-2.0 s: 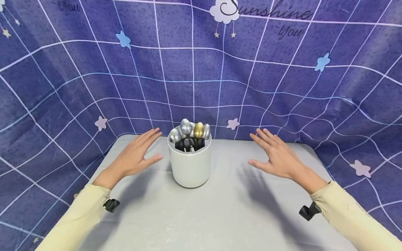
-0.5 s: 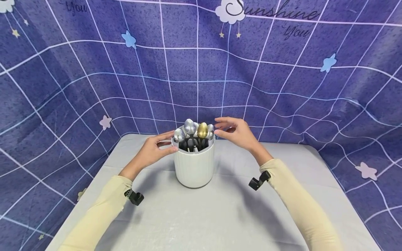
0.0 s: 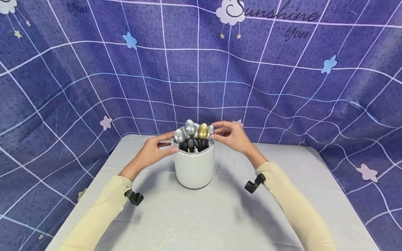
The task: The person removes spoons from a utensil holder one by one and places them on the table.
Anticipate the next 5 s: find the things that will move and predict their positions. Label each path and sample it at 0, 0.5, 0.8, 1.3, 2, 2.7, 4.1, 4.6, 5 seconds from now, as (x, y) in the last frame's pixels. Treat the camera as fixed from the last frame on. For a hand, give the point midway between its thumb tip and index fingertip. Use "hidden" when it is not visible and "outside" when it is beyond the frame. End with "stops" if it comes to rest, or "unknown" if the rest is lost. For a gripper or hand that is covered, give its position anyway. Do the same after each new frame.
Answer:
small silver spoon: (211, 131) (210, 131) (209, 132) (210, 130) (209, 126) (209, 118) (231, 139) (232, 153) (231, 161)
right hand: (207, 131) (207, 132) (207, 132) (208, 129) (208, 124) (209, 113) (233, 123) (233, 136) (231, 143)

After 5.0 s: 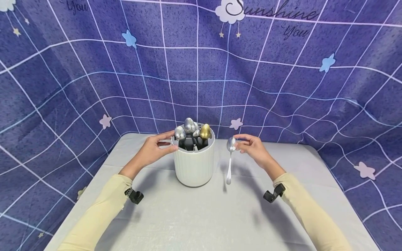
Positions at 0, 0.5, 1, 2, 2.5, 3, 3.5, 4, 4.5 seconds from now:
small silver spoon: (231, 159) (229, 166) (227, 171) (226, 172) (226, 174) stops
right hand: (231, 141) (228, 148) (227, 153) (225, 155) (224, 156) (224, 159) (225, 160) (229, 154) (226, 138)

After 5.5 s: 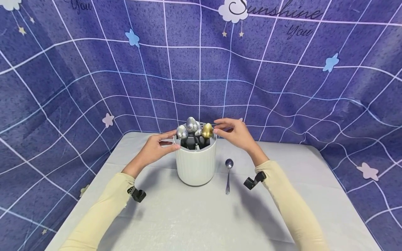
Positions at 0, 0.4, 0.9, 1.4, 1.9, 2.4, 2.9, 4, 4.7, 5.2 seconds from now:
ornate gold spoon: (207, 131) (207, 131) (206, 131) (205, 131) (204, 133) (203, 132) (204, 128) (212, 114) (242, 120) (245, 137)
right hand: (209, 127) (206, 129) (205, 130) (203, 132) (203, 133) (203, 133) (203, 127) (213, 101) (243, 103) (245, 121)

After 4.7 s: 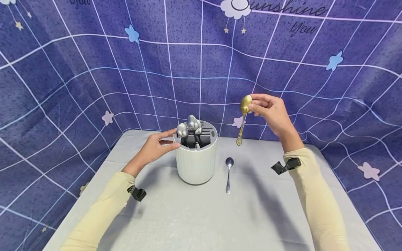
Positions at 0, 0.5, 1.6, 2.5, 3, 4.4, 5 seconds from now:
ornate gold spoon: (243, 119) (248, 136) (245, 167) (242, 172) stops
right hand: (244, 102) (246, 120) (242, 149) (240, 156) (239, 158) (245, 153) (230, 130)

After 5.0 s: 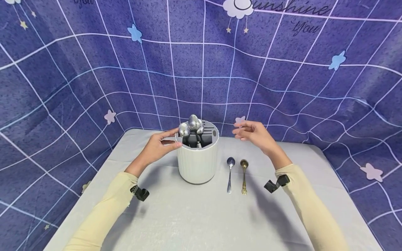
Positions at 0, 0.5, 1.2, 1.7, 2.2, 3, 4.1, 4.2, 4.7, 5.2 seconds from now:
larger silver spoon: (200, 125) (200, 125) (200, 125) (200, 124) (204, 126) (207, 127) (206, 118) (206, 116) (213, 106) (233, 110)
right hand: (231, 130) (214, 121) (199, 123) (195, 125) (200, 124) (205, 125) (205, 107) (205, 104) (214, 92) (235, 95)

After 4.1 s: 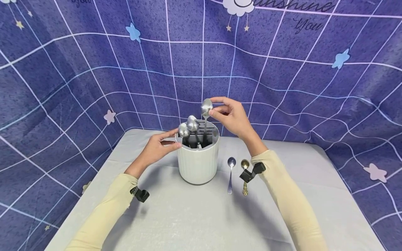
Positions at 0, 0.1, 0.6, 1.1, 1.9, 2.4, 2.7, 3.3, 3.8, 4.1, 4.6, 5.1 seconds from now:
larger silver spoon: (206, 118) (206, 116) (213, 106) (233, 110) (249, 133) (257, 147) (259, 157) (259, 168) (258, 172) (257, 174) (257, 175) (256, 177)
right hand: (205, 107) (205, 104) (214, 92) (235, 95) (251, 119) (258, 133) (260, 141) (259, 152) (257, 156) (256, 158) (254, 159) (253, 161)

